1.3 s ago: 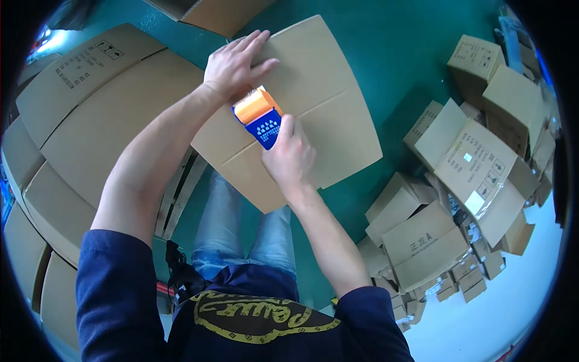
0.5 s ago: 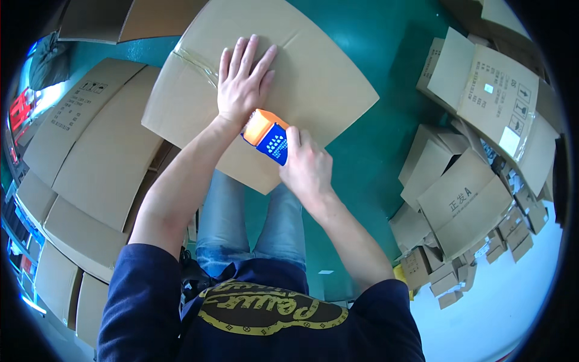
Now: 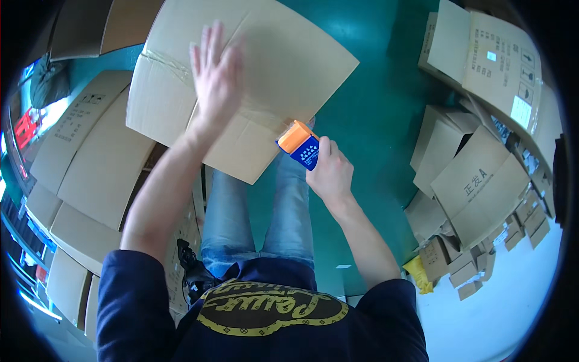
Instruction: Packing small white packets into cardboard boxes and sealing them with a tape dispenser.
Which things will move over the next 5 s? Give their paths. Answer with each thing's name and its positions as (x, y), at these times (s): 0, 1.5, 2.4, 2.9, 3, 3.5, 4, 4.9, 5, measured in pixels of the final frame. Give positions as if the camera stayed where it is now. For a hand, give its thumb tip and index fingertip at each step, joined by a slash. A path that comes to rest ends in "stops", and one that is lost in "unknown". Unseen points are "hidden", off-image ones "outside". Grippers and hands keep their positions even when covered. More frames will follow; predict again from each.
large brown cardboard box: (235, 86) (252, 82) (261, 82) (232, 71) (233, 66) (243, 71) (249, 88) (261, 75) (261, 78)
orange and blue tape dispenser: (300, 145) (305, 136) (306, 131) (318, 96) (322, 95) (159, 119) (272, 142) (352, 102) (354, 105)
left hand: (243, 60)/(247, 35) (262, 72)/(265, 48) (269, 76)/(269, 50) (261, 70)/(261, 43) (265, 70)/(268, 43) (163, 30)/(153, 25) (175, 32)/(168, 35) (203, 85)/(172, 62) (205, 85)/(172, 63)
right hand: (315, 159)/(322, 149) (318, 142)/(318, 131) (300, 138)/(308, 125) (300, 91)/(320, 101) (306, 89)/(326, 101) (174, 115)/(176, 86) (269, 142)/(278, 122) (336, 116)/(362, 92) (338, 117)/(362, 94)

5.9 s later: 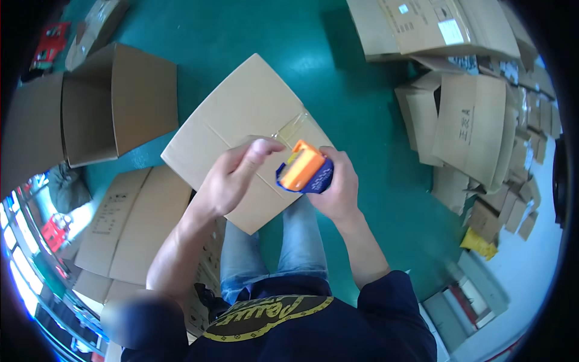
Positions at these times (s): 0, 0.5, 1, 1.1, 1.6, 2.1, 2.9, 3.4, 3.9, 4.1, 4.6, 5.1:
large brown cardboard box: (249, 140) (249, 140) (249, 140) (249, 140) (249, 140) (249, 140) (249, 140) (257, 137) (252, 140) (252, 138) (259, 126) (242, 126)
orange and blue tape dispenser: (306, 169) (323, 152) (308, 143) (305, 144) (293, 141) (288, 136) (316, 118) (323, 126) (352, 171) (349, 175) (335, 169) (388, 162)
left hand: (264, 148)/(274, 152) (314, 119)/(308, 144) (299, 124)/(296, 139) (294, 131)/(291, 140) (282, 135)/(279, 142) (278, 131)/(279, 130) (249, 57)/(238, 65) (271, 53)/(262, 54) (247, 57)/(250, 52) (244, 56)/(248, 51) (335, 165)/(339, 150) (339, 179)/(344, 171)
right hand: (305, 174)/(326, 147) (326, 161)/(336, 136) (311, 159)/(318, 127) (306, 160)/(314, 126) (301, 154)/(303, 121) (303, 147)/(301, 115) (319, 135)/(332, 111) (328, 144)/(336, 120) (354, 185)/(362, 161) (349, 190)/(357, 167) (343, 188)/(346, 161) (382, 165)/(400, 157)

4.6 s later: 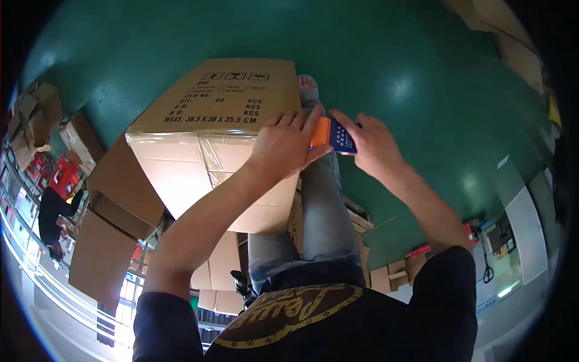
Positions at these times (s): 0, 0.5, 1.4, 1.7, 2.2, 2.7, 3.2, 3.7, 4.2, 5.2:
large brown cardboard box: (220, 140) (216, 140) (230, 143) (229, 139) (214, 141) (238, 125) (189, 148) (189, 148) (189, 148) (207, 139)
orange and blue tape dispenser: (332, 135) (395, 107) (289, 89) (306, 76) (138, 11) (172, 150) (200, 186) (223, 204) (265, 187) (283, 180)
left hand: (315, 144)/(311, 117) (340, 151)/(346, 129) (157, 84)/(158, 88) (131, 86)/(148, 87) (149, 189)/(167, 173) (237, 212)/(257, 201) (123, 201)/(160, 175) (195, 190)/(199, 174) (133, 79)/(127, 66) (183, 72)/(185, 49)
right hand: (358, 151)/(340, 117) (383, 122)/(417, 85) (295, 101)/(295, 73) (298, 95)/(326, 62) (141, 29)/outside (186, 152)/(153, 131) (234, 177)/(176, 168) (254, 208)/(222, 188) (268, 206)/(285, 172) (291, 199)/(299, 165)

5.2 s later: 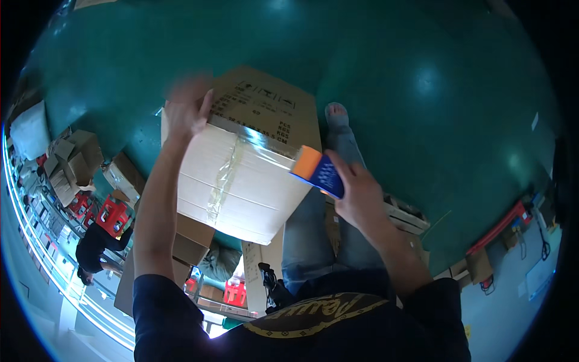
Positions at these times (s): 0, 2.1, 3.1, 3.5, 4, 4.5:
large brown cardboard box: (242, 154) (236, 161) (245, 163) (238, 167) (236, 175) (242, 167)
orange and blue tape dispenser: (318, 172) (292, 175) (252, 202) (241, 200) (240, 104) (331, 175)
left hand: (209, 94)/(206, 74) (218, 168)/(218, 156) (204, 110)/(193, 105) (174, 85)/(174, 92) (199, 108)/(178, 94) (187, 108)/(166, 101)
right hand: (330, 191)/(330, 154) (296, 187)/(305, 160) (274, 195)/(251, 193) (261, 193)/(244, 186) (257, 130)/(264, 91) (316, 184)/(336, 164)

